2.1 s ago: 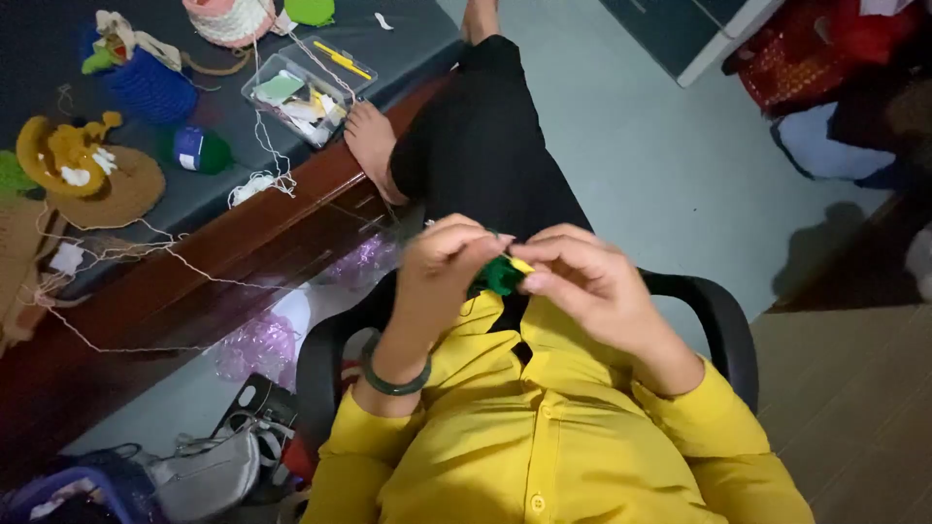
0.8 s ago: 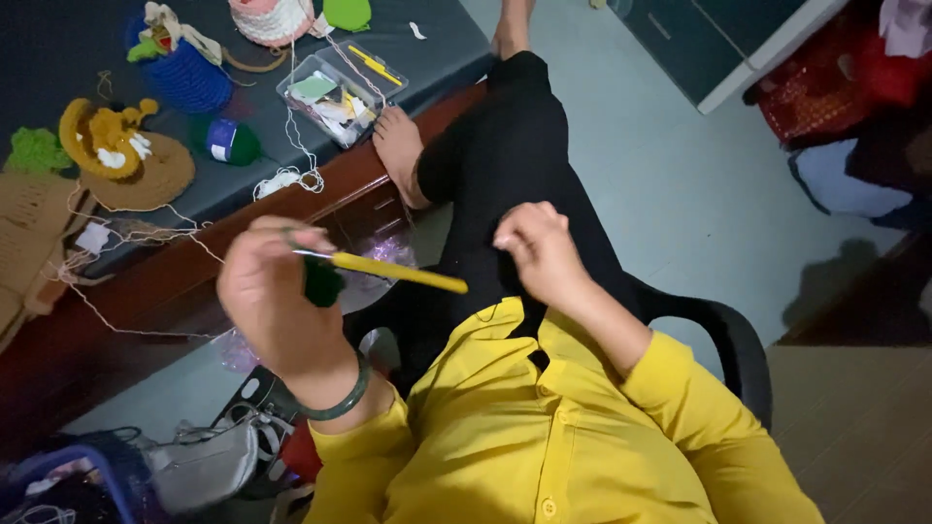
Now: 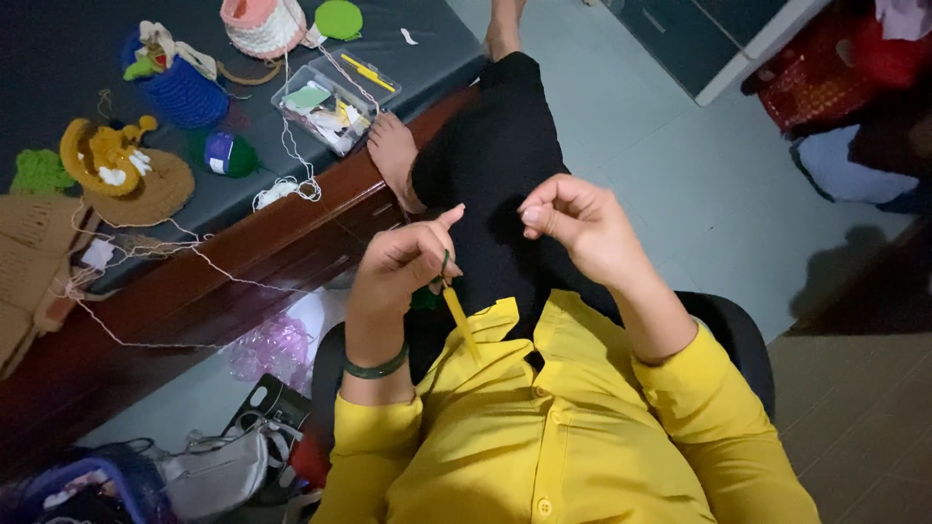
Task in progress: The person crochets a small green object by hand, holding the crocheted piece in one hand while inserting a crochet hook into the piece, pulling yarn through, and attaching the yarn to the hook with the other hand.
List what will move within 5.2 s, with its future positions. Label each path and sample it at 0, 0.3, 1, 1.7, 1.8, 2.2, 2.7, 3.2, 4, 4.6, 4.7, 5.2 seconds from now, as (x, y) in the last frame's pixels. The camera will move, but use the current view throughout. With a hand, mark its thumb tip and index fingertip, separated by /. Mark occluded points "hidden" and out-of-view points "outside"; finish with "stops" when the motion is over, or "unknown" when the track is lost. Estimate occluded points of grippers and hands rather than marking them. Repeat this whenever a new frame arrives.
small green crocheted piece: (425, 298) (408, 294) (363, 282) (474, 267) (480, 269) (481, 269) (481, 243) (486, 241) stops
yellow-handled crochet hook: (459, 317) (478, 323) (407, 298) (495, 270) (497, 270) (500, 273) (502, 266) (506, 272) stops
thin metal needle: hidden hidden hidden (657, 239) (627, 255) hidden hidden hidden hidden hidden hidden (516, 241)
left hand: (442, 252)/(444, 275) (472, 267)/(461, 289) (331, 230)/(359, 252) (485, 222)/(487, 235) (499, 217)/(494, 241) (494, 219)/(497, 233) (494, 235)/(500, 210) (502, 240)/(510, 209) (505, 243)/(515, 214) (506, 243)/(518, 217) (508, 244)/(518, 215) (506, 241)/(512, 212)
right hand: (524, 211)/(524, 213) (509, 233)/(509, 234) (590, 273)/(586, 281) (700, 217)/(712, 214) (642, 232)/(651, 224) (514, 271)/(502, 256) (516, 257)/(507, 245) (518, 256)/(511, 244) (528, 256)/(516, 249) (534, 255)/(518, 251) (530, 255)/(517, 250) (523, 250)/(515, 243)

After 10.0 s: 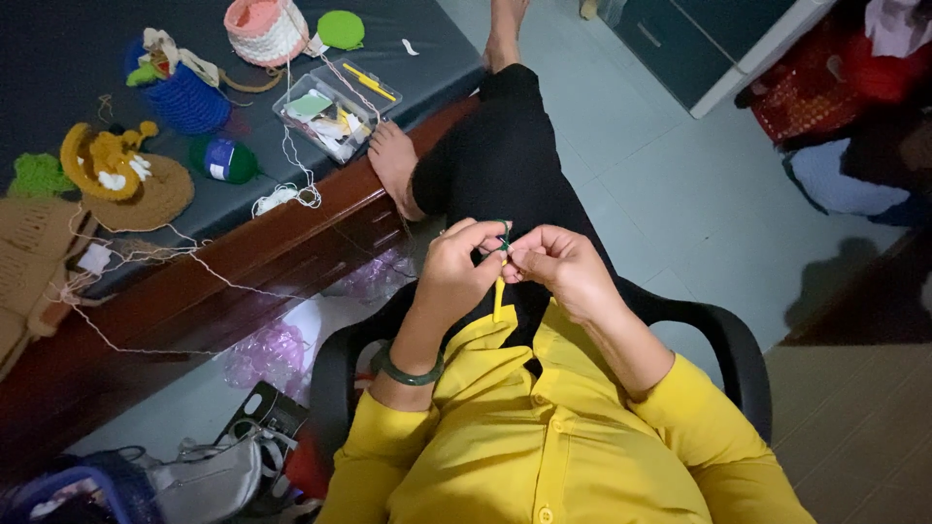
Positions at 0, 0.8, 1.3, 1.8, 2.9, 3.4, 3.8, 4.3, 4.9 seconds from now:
small green crocheted piece: (484, 253) (488, 247) (461, 250) (407, 230) (513, 279) (502, 280) (500, 282) (485, 264) (499, 279)
yellow-handled crochet hook: (499, 291) (504, 290) (484, 255) (439, 224) (534, 261) (538, 264) hidden hidden hidden
left hand: (503, 256)/(509, 227) (506, 258)/(508, 229) (468, 229)/(463, 199) (403, 204)/(378, 180) (519, 255)/(520, 233) (517, 252)/(514, 226) (509, 255)/(508, 225) (510, 256)/(515, 230) (510, 253)/(522, 241)
right hand: (514, 256)/(508, 250) (517, 251)/(513, 249) (514, 299)/(511, 302) (498, 298)/(501, 295) (537, 269)/(533, 231) (539, 271)/(526, 243) (561, 268)/(527, 245) (563, 276)/(522, 245) (556, 285)/(520, 252)

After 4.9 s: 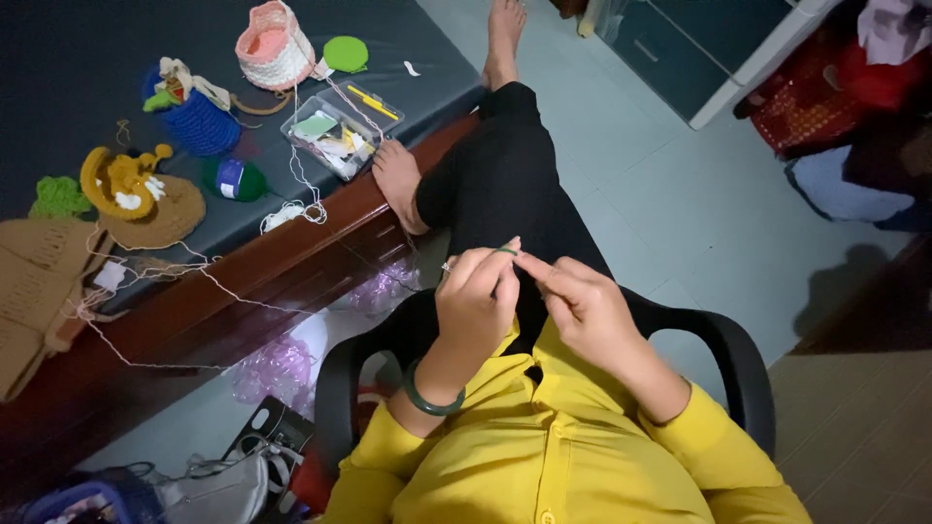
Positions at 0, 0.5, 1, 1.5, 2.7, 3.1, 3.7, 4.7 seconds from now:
small green crocheted piece: (497, 285) (503, 265) (497, 275) (494, 275) (494, 272) (498, 279) (498, 283) (502, 289)
yellow-handled crochet hook: hidden (543, 271) (540, 272) (542, 271) hidden hidden hidden (556, 288)
left hand: (506, 260)/(518, 248) (521, 255)/(520, 230) (511, 254)/(506, 220) (522, 269)/(484, 214) (499, 269)/(499, 220) (506, 275)/(509, 226) (512, 277)/(507, 228) (523, 291)/(507, 229)
right hand: (552, 291)/(516, 259) (547, 284)/(530, 252) (547, 282)/(528, 251) (543, 279)/(534, 253) (570, 298)/(529, 261) (575, 306)/(531, 267) (580, 306)/(534, 265) (563, 295)/(539, 266)

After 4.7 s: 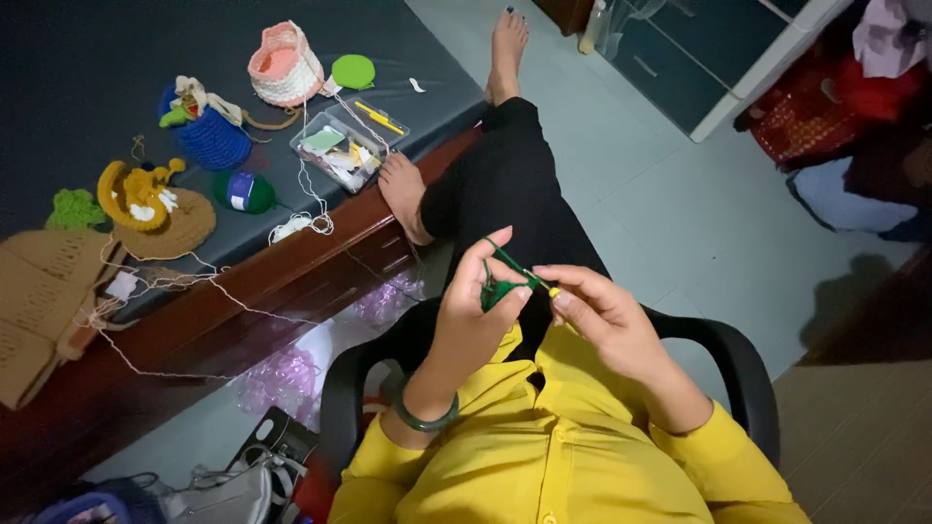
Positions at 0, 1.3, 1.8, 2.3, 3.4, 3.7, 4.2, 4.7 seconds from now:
left hand: (521, 294)/(506, 234) (516, 293)/(506, 236) (516, 293)/(507, 239) (514, 290)/(504, 249) (515, 282)/(488, 227) (514, 289)/(490, 235) (513, 290)/(498, 246) (512, 286)/(500, 243)
right hand: (561, 298)/(537, 270) (586, 305)/(536, 279) (579, 308)/(533, 280) (569, 307)/(527, 276) stops

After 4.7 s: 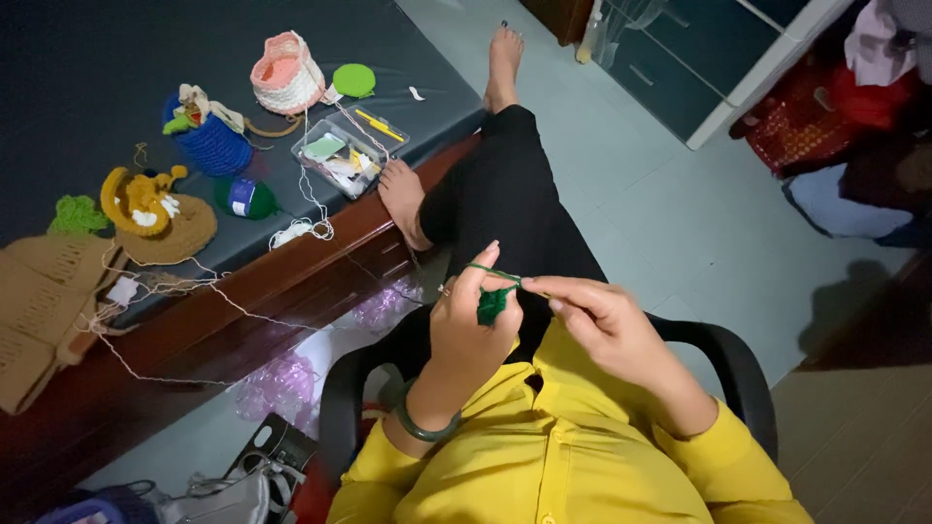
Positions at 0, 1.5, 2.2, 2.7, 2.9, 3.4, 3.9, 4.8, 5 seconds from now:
small green crocheted piece: (492, 303) (502, 283) (426, 286) (466, 282) (483, 285) (497, 295) (503, 295) (507, 298) (511, 298)
yellow-handled crochet hook: (548, 297) (541, 293) (464, 303) (486, 303) (504, 307) hidden hidden hidden hidden
left hand: (511, 290)/(499, 248) (520, 287)/(475, 226) (460, 281)/(406, 218) (487, 279)/(460, 218) (503, 282)/(484, 219) (515, 282)/(513, 236) (518, 281)/(525, 236) stops
right hand: (563, 308)/(532, 288) (548, 297)/(531, 272) (493, 325)/(490, 318) (521, 306)/(525, 306) (547, 292)/(544, 285) (532, 298)/(523, 283) (535, 297)/(526, 286) stops

